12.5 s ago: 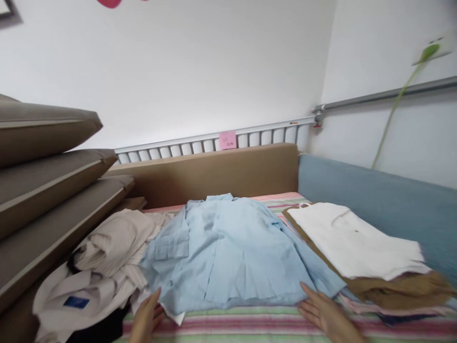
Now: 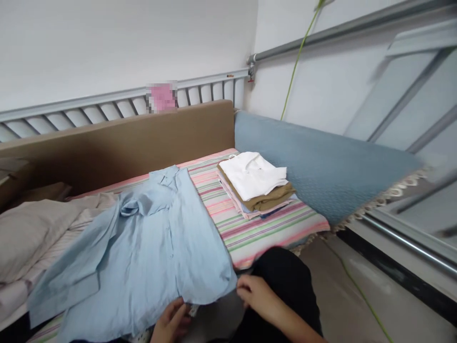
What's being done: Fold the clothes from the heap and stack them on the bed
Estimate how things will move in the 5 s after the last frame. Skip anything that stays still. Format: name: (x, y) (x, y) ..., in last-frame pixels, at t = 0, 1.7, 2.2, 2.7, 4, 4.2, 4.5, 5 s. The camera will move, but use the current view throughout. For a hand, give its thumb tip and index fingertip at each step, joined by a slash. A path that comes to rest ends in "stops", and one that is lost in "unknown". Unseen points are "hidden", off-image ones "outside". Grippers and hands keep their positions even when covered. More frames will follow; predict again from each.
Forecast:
light blue button-up shirt: (157, 252) (151, 240) (151, 240) (149, 227) (149, 226) (152, 231) (155, 235) (151, 241)
left hand: (187, 298)/(187, 301) (111, 270)/(104, 258) unknown
right hand: (241, 296)/(234, 294) (203, 258)/(198, 244) (197, 232)/(195, 221) (200, 230)/(197, 221) (204, 230)/(198, 218) (204, 233)/(197, 219) (203, 230)/(197, 220) (188, 240)/(184, 229)

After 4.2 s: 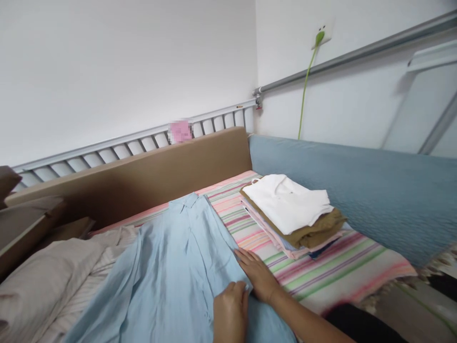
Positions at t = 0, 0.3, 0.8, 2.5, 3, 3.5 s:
light blue button-up shirt: (182, 276) (185, 281) (179, 288) (153, 303) (179, 290) (172, 286)
left hand: (242, 287)/(249, 287) (249, 300)/(253, 295) (243, 339)/(241, 319) unknown
right hand: (241, 277)/(230, 258) (239, 272)/(229, 258) (224, 289)/(217, 271) (70, 225)/(68, 225) (107, 163)/(108, 164) (150, 161)/(148, 162)

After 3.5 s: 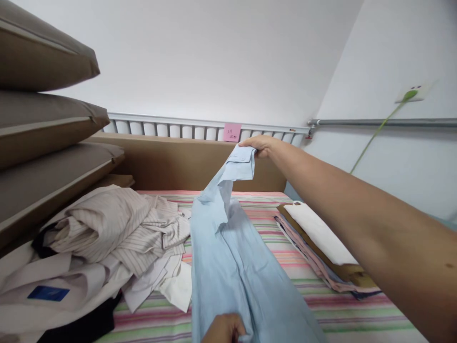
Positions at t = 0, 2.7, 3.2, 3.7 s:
light blue button-up shirt: (232, 262) (224, 250) (231, 263) hidden
right hand: (239, 146)/(239, 147) (251, 237)/(247, 234) (258, 260)/(250, 243) unknown

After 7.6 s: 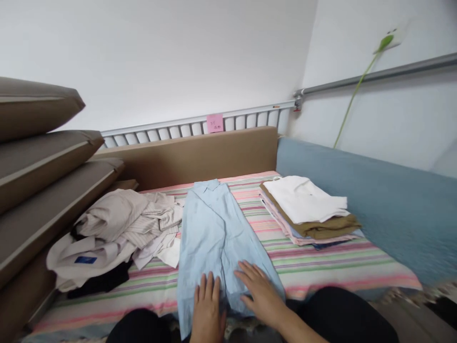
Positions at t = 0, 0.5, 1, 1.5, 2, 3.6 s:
light blue button-up shirt: (218, 246) (220, 244) (215, 239) (210, 234) (214, 238) (214, 243)
left hand: (215, 309)/(218, 278) (205, 286)/(209, 270) unknown
right hand: (247, 295)/(235, 271) (241, 298)/(232, 272) (223, 238)/(219, 243) (214, 232)/(210, 221) (217, 232)/(216, 222) (212, 219)/(211, 219)

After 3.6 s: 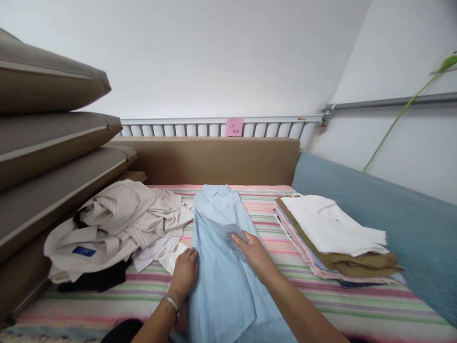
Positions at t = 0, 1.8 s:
light blue button-up shirt: (225, 257) (224, 233)
left hand: (194, 258)/(198, 249) (205, 219)/(206, 213)

